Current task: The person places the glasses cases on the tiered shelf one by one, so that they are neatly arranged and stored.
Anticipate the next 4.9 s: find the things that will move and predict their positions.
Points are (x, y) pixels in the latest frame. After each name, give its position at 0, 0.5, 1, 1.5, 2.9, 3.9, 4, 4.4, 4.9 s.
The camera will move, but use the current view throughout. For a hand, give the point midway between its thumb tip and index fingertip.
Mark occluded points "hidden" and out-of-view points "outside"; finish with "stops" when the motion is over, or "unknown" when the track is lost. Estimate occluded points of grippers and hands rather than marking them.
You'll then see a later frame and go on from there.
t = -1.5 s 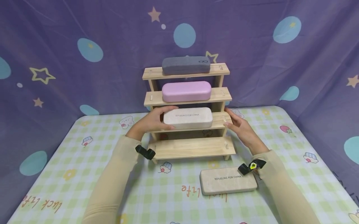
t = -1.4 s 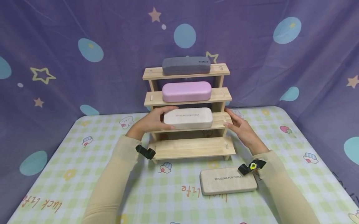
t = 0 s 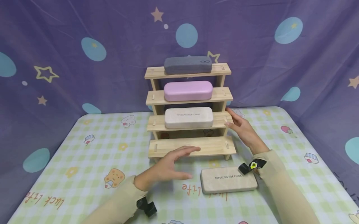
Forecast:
beige glasses case with dark lettering: (229, 180) (229, 180) (229, 180) (229, 179) (205, 175) (194, 150) (192, 148) (190, 144) (190, 144)
left hand: (192, 162) (208, 172) (209, 175) (211, 179) (186, 174) (174, 150) (173, 149) (172, 145) (173, 145)

